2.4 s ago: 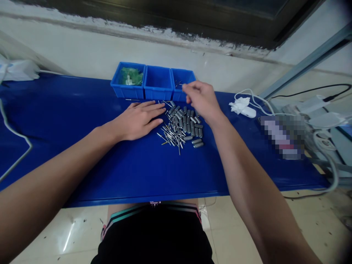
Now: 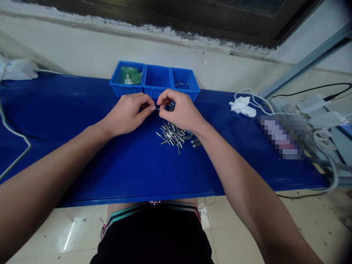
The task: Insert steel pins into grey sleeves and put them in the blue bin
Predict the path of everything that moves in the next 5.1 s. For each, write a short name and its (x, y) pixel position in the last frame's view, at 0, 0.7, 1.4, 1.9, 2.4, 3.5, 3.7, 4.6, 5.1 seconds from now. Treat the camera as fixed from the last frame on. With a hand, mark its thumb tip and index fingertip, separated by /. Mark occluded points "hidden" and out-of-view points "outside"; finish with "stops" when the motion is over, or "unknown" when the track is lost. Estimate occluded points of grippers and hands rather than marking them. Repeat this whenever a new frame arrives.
steel pin: (157, 109) (167, 96) (183, 83) hidden hidden hidden hidden hidden hidden
steel pin: hidden hidden hidden hidden (158, 114) (157, 115) (159, 114) (158, 105) (166, 78)
left hand: (154, 108)/(154, 109) (157, 110)/(160, 109) (162, 121)/(165, 108) (157, 117)/(160, 112) (153, 113)/(155, 109) (153, 115)/(153, 110) (153, 114)/(153, 110) (155, 104)/(155, 108) (167, 121)/(169, 108)
right hand: (162, 110)/(158, 107) (165, 87)/(165, 82) (186, 75)/(186, 87) (166, 114)/(161, 114) (165, 115)/(159, 116) (163, 116)/(154, 112) (163, 115)/(153, 110) (159, 109)/(148, 99) (172, 76)/(170, 80)

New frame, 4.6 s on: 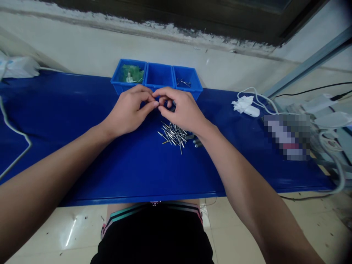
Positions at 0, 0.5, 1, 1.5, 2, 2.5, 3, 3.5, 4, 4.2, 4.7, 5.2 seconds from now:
steel pin: (159, 104) (168, 76) (187, 83) hidden hidden hidden hidden hidden hidden hidden hidden hidden
steel pin: hidden hidden hidden (163, 121) (157, 102) (167, 93) (187, 82) (185, 82) hidden hidden hidden hidden
steel pin: (133, 97) (133, 97) (133, 97) (133, 97) hidden hidden hidden hidden (138, 103) (148, 101) (155, 102) (160, 91)
left hand: (157, 103)/(157, 107) (168, 120)/(171, 107) (169, 127)/(171, 116) (159, 118)/(159, 121) (154, 102)/(155, 94) (146, 90)/(147, 88) (135, 96)/(139, 98) (136, 102)/(141, 102) (132, 104)/(144, 100) (140, 102)/(151, 96) (152, 100)/(157, 98) (155, 96)/(154, 90)
right hand: (161, 108)/(149, 98) (175, 74)/(172, 78) (190, 72)/(192, 86) (167, 105)/(165, 105) (158, 105)/(153, 92) (167, 83)/(166, 82) (192, 74)/(194, 87) (190, 78)/(190, 87) (174, 87)/(173, 94) (161, 103)/(159, 100) (160, 103)/(158, 106) (164, 87)/(164, 91)

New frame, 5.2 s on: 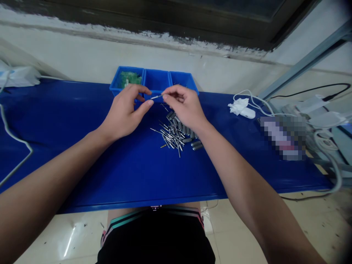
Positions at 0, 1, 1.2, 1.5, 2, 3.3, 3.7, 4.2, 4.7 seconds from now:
steel pin: hidden (162, 132) (158, 124) (155, 114) (154, 108) (181, 88) hidden hidden hidden
steel pin: hidden hidden hidden hidden hidden hidden (163, 127) (159, 118) (168, 91)
left hand: (152, 101)/(152, 96) (157, 130)/(157, 131) (155, 124)/(154, 126) (153, 114)/(152, 115) (159, 110)/(155, 106) (162, 128)/(166, 127) (158, 126)/(162, 127) (156, 117)/(159, 116) (159, 118)/(160, 104)
right hand: (161, 93)/(162, 97) (163, 104)/(161, 108) (158, 120)/(157, 121) (156, 115)/(157, 119) (155, 106)/(155, 113) (181, 81)/(182, 94) (171, 88)/(174, 100) (160, 122)/(160, 122) (171, 86)/(173, 91)

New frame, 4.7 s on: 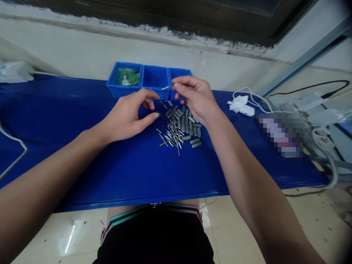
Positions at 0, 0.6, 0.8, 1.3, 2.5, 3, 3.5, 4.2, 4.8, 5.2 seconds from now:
steel pin: (167, 87) (181, 84) hidden hidden hidden hidden hidden hidden hidden hidden
steel pin: hidden (163, 138) (163, 138) (163, 138) (159, 83) hidden hidden hidden hidden hidden
steel pin: hidden (156, 117) (156, 117) (156, 117) (156, 117) (151, 121) (139, 118) (149, 102) (208, 54) (213, 62)
left hand: (157, 115)/(159, 100) (154, 136)/(158, 135) (154, 135)/(155, 136) (158, 133)/(160, 135) (151, 100)/(149, 82) (157, 124)/(161, 123) (140, 119)/(147, 115) (152, 99)/(147, 94) (157, 110)/(157, 96) (157, 118)/(161, 109)
right hand: (169, 82)/(172, 87) (181, 73)/(182, 86) (175, 80)/(177, 88) (164, 89)/(168, 98) (163, 77)/(166, 85) (175, 77)/(176, 85) (156, 116)/(154, 114) (149, 108)/(149, 112) (202, 52)/(202, 57) (210, 60)/(209, 60)

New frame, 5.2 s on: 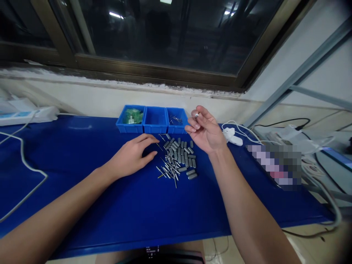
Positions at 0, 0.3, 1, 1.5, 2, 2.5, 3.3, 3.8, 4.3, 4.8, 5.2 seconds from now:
steel pin: (160, 147) (160, 147) (152, 151) (155, 137) (174, 120) (196, 113) hidden hidden hidden hidden hidden
steel pin: hidden hidden hidden hidden hidden hidden (163, 173) (162, 172) (153, 167) (145, 158) (145, 146)
left hand: (157, 152)/(160, 143) (157, 151)/(160, 144) (150, 150)/(149, 151) (152, 138)/(153, 137) (154, 140)/(153, 141) (161, 188)/(155, 175) (163, 179)/(160, 177) (156, 169)/(157, 171) (148, 167)/(146, 168) (140, 161)/(144, 157) (145, 148)/(144, 146)
right hand: (193, 115)/(194, 113) (188, 113)/(191, 122) (164, 126)/(166, 134) (154, 134)/(159, 145) (175, 118)/(175, 118) (190, 110)/(185, 118) (180, 116)/(182, 122) (175, 121)/(175, 125) (164, 131)/(165, 134) (154, 148)/(153, 146) (151, 148)/(151, 149)

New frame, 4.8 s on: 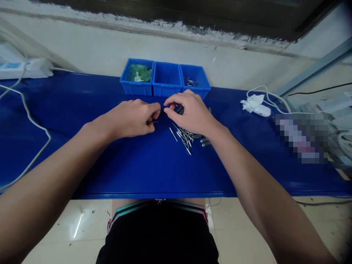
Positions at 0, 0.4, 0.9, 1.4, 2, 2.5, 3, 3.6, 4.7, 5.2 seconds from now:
steel pin: (155, 122) (155, 107) (165, 105) (166, 101) (210, 56) (197, 83) hidden hidden hidden hidden
steel pin: hidden hidden hidden hidden hidden hidden hidden (165, 141) (171, 121) (171, 119)
left hand: (149, 124)/(153, 120) (155, 109)/(154, 106) (164, 105)/(161, 106) (168, 104)/(159, 107) (169, 104)/(166, 96) (169, 103)/(164, 100) (168, 103)/(163, 101) (170, 107)/(166, 106) (176, 120)/(170, 122) (173, 117)/(167, 120)
right hand: (165, 110)/(163, 109) (162, 110)/(162, 112) (158, 99)/(170, 112) (163, 93)/(170, 106) (207, 65)/(209, 73) (199, 79)/(203, 89) (172, 135)/(187, 132) (178, 141)/(180, 142) (176, 128)/(177, 127) (173, 121)/(177, 121)

